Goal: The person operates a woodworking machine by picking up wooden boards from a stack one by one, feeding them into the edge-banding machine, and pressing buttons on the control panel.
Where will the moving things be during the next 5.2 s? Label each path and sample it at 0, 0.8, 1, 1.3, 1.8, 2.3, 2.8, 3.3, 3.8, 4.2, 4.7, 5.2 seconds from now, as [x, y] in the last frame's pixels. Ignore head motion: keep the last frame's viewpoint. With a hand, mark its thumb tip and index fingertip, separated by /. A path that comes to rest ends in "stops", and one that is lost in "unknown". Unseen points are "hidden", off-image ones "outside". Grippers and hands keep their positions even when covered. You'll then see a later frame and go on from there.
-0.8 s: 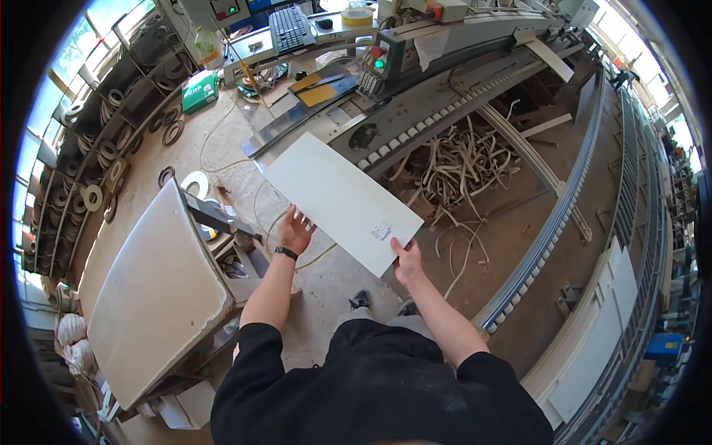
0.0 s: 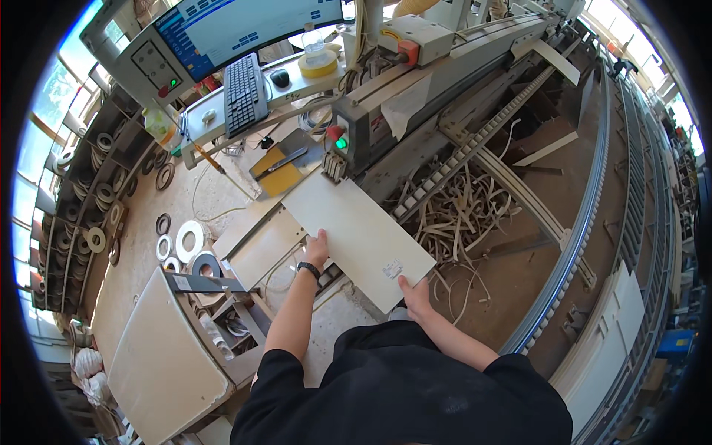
small white board: [356, 237] [432, 179] [570, 92] stops
large white board: [625, 311] [625, 311] [625, 311] [625, 311] [625, 311] [625, 311] [585, 390] [574, 398] [560, 391] [575, 414] [538, 421] [489, 389]
left hand: [320, 232]/[325, 242] [387, 163]/[394, 170] [400, 187]/[402, 182] [429, 347]/[443, 339] [491, 430]/[504, 428] [539, 423]/[534, 422] [540, 421]/[533, 423] [523, 425]/[513, 427] [559, 391]/[556, 389] [550, 418]/[549, 418] outside/[521, 442] outside
right hand: [401, 281]/[408, 273] [437, 296]/[448, 287] [422, 381]/[426, 379] [402, 431]/[400, 429] outside outside outside outside outside outside outside outside

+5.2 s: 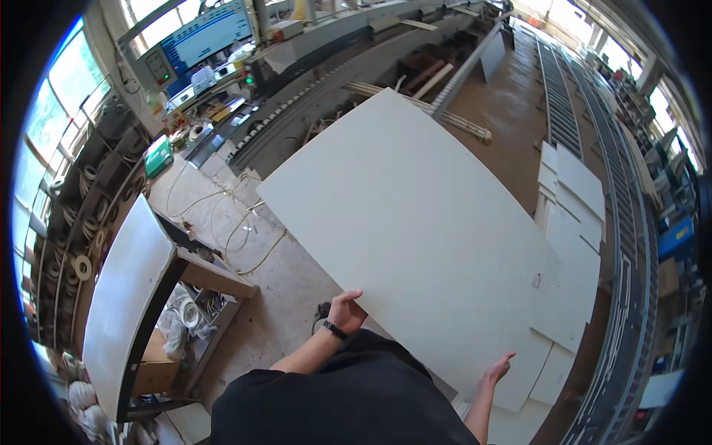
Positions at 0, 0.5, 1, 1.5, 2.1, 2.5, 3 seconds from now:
large white board: [414, 239] [284, 202] [263, 207] [249, 200] [251, 183] [269, 163] [296, 139]
left hand: [363, 298]/[369, 286] [251, 274]/[257, 264] [237, 274]/[243, 264] [221, 249]/[225, 242] [211, 222]/[224, 222] [226, 205]/[240, 207] [253, 171]/[266, 177]
right hand: [516, 353]/[497, 364] [405, 281]/[391, 304] [360, 273]/[356, 290] [322, 256]/[325, 270] [313, 237]/[319, 244] [337, 217]/[342, 221] [340, 237]/[352, 233]

